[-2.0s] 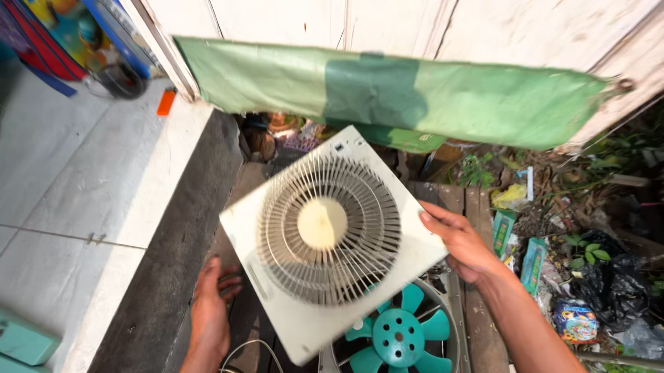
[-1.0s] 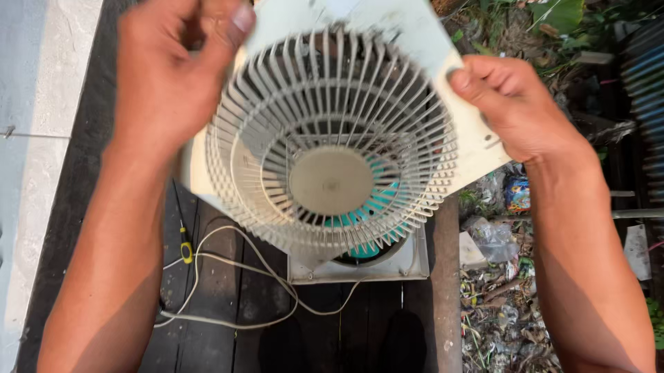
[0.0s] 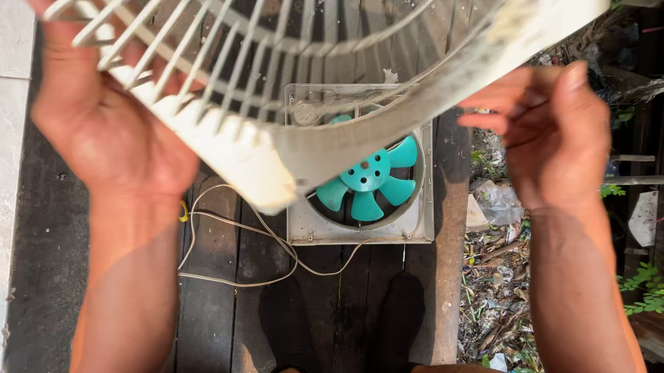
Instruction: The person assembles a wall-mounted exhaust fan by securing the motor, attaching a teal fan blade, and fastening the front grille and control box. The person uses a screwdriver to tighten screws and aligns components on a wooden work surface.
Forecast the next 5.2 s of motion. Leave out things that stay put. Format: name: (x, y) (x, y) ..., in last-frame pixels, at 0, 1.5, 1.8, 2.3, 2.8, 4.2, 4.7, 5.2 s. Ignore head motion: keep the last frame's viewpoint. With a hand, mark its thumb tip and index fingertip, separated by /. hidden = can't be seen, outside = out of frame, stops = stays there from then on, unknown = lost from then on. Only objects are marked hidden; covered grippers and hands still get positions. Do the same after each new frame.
cream square fan grille: (301, 52) (370, 121) (372, 142) (363, 147) (362, 150) (358, 147) stops
left hand: (71, 46)/(113, 17) (253, 109)/(245, 76) (289, 131)/(281, 106) (290, 138)/(283, 117) (290, 140)/(285, 119) (287, 132)/(281, 113) stops
right hand: (576, 86)/(503, 92) (466, 146)/(471, 115) (448, 169)/(455, 143) (434, 174)/(441, 152) (432, 174)/(436, 152) (430, 167)/(436, 148) stops

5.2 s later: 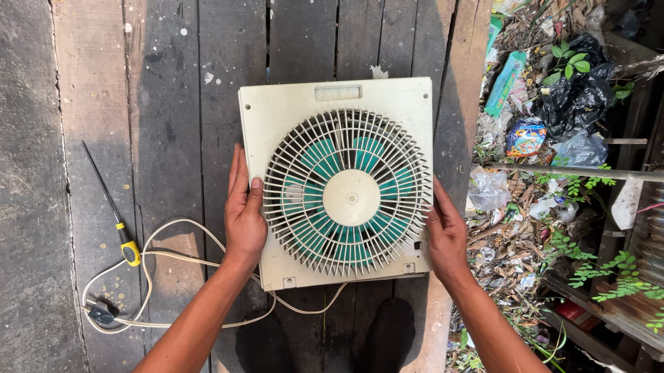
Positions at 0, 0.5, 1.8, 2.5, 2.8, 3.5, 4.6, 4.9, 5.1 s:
cream square fan grille: (345, 188) (340, 190) (342, 203) (343, 201) (344, 204) (343, 187) (337, 165) (340, 174) (336, 173)
fan housing with teal blades: (342, 186) (342, 186) (342, 186) (341, 204) (341, 204) (341, 183) (335, 158) (338, 166) (334, 166)
left hand: (256, 177)/(247, 148) (256, 179)/(247, 149) (253, 100)/(262, 99) (260, 98)/(271, 107) (235, 121)/(242, 114) (262, 248)/(259, 246) (261, 253)/(247, 226) (257, 258)/(240, 224) (255, 257)/(237, 225)
right hand: (426, 206)/(432, 177) (420, 209)/(427, 180) (416, 107)/(403, 107) (422, 95)/(404, 110) (447, 101)/(426, 105) (421, 225)/(410, 226) (399, 248)/(409, 224) (406, 250)/(423, 219) (406, 251)/(422, 220)

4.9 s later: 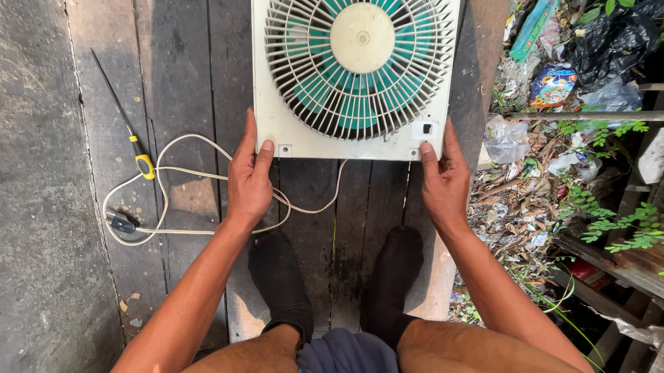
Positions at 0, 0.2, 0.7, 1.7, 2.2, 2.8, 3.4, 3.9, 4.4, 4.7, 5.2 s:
white power cord with black plug: (168, 192) (168, 192) (168, 192) (189, 223) (177, 215) stops
left hand: (268, 142)/(251, 111) (266, 143)/(249, 111) (285, 158)/(253, 114) (315, 264)/(293, 233) (266, 144)/(252, 111) (261, 146)/(250, 112) (262, 144)/(250, 110) (269, 147)/(270, 141) (271, 129)/(283, 129) (265, 110)/(286, 116) (267, 134)/(281, 137)
right hand: (423, 146)/(444, 117) (423, 147)/(442, 119) (410, 160)/(433, 128) (425, 152)/(434, 135) (425, 137)/(438, 109) (430, 140)/(443, 111) (422, 142)/(440, 113) (419, 143)/(430, 112) (433, 123)/(416, 122) (441, 109)/(419, 108) (427, 130)/(413, 125)

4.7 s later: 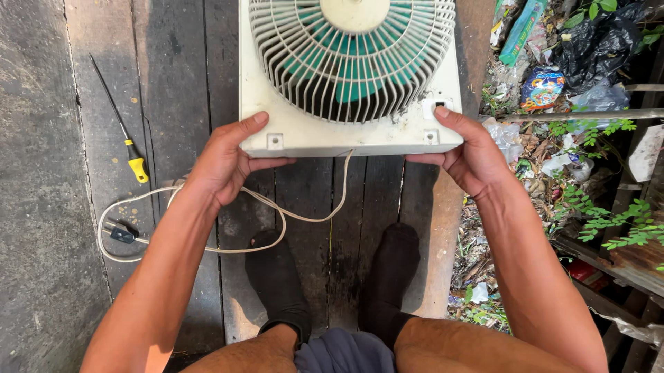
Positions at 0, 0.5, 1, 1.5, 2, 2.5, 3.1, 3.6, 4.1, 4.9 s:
cream square fan grille: (353, 41) (345, 57) (345, 95) (364, 68) (363, 70) (356, 70) (356, 70) (356, 70) (368, 87) (356, 76)
fan housing with teal blades: (352, 60) (344, 68) (343, 98) (362, 73) (360, 76) (355, 76) (355, 76) (355, 76) (366, 89) (354, 80)
left hand: (261, 111)/(283, 118) (265, 137)/(279, 140) (273, 161)/(256, 163) outside outside outside (387, 36)/outside (384, 46)/outside (262, 99)/(261, 94) (273, 111)/(262, 96)
right hand: (443, 108)/(420, 109) (429, 131)/(414, 127) (431, 144)/(423, 141) outside outside outside (365, 14)/outside (360, 32)/outside (458, 88)/(446, 81) (438, 79)/(428, 79)

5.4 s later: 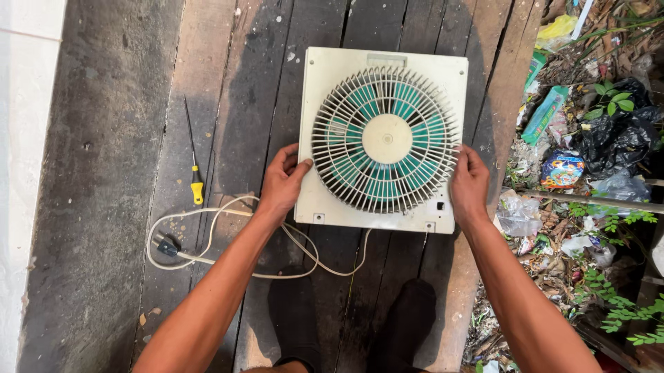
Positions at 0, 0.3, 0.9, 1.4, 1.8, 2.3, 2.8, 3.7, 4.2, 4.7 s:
cream square fan grille: (384, 140) (381, 129) (390, 120) stops
fan housing with teal blades: (382, 142) (379, 132) (387, 124) stops
teal plastic fan foot: outside outside outside outside outside outside outside (438, 212) (393, 212) (369, 195)
long metal screw: hidden hidden hidden hidden hidden hidden hidden hidden (402, 207) (397, 193)
left hand: (310, 161)/(304, 146) (307, 149)/(303, 134) (286, 162)/(270, 138) (230, 197)/(222, 176) (75, 217)/(78, 207) outside outside (429, 219)/(430, 190) (368, 211)/(364, 174) (377, 207)/(379, 171)
right hand: (460, 151)/(450, 148) (458, 142)/(450, 137) (497, 184)/(490, 169) (448, 247)/(446, 232) (451, 240)/(450, 224) (459, 229)/(458, 213) (461, 228)/(458, 209) (434, 242)/(465, 207) (435, 257)/(448, 218) (428, 220)/(423, 199)

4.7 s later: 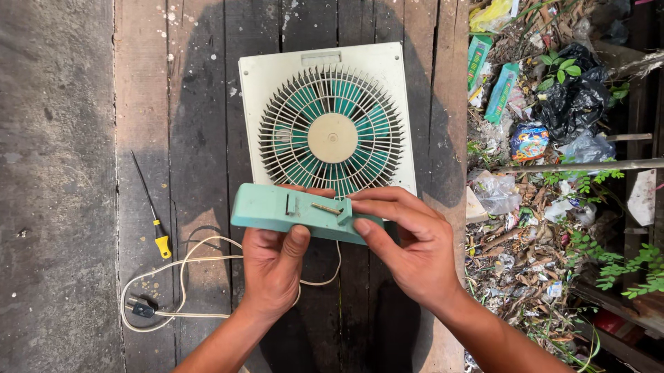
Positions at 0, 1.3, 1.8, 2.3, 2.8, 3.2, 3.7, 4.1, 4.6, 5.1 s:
teal plastic fan foot: (306, 214) (313, 209) (283, 198) (276, 218) (259, 230) (259, 245) (245, 234) (239, 238) (250, 203) (402, 270)
long metal screw: (326, 208) (330, 196) (319, 198) (313, 206) (306, 227) (305, 236) (302, 230) (299, 237) (410, 185) (437, 256)
left hand: (303, 227)/(304, 191) (333, 216)/(318, 179) (314, 224)/(294, 180) (323, 237)/(293, 192) (307, 264)/(269, 194) (304, 282)/(268, 210) (291, 274)/(245, 203) (284, 279)/(240, 203) (237, 210)/(211, 127) (383, 243)/(390, 229)
right hand: (363, 227)/(354, 207) (344, 207)/(335, 183) (339, 214)/(333, 200) (330, 225)/(322, 205) (329, 243)/(324, 230) (324, 249)/(321, 233) (330, 247)/(330, 229) (324, 248)/(320, 226) (422, 198)/(421, 186) (452, 276)/(440, 269)

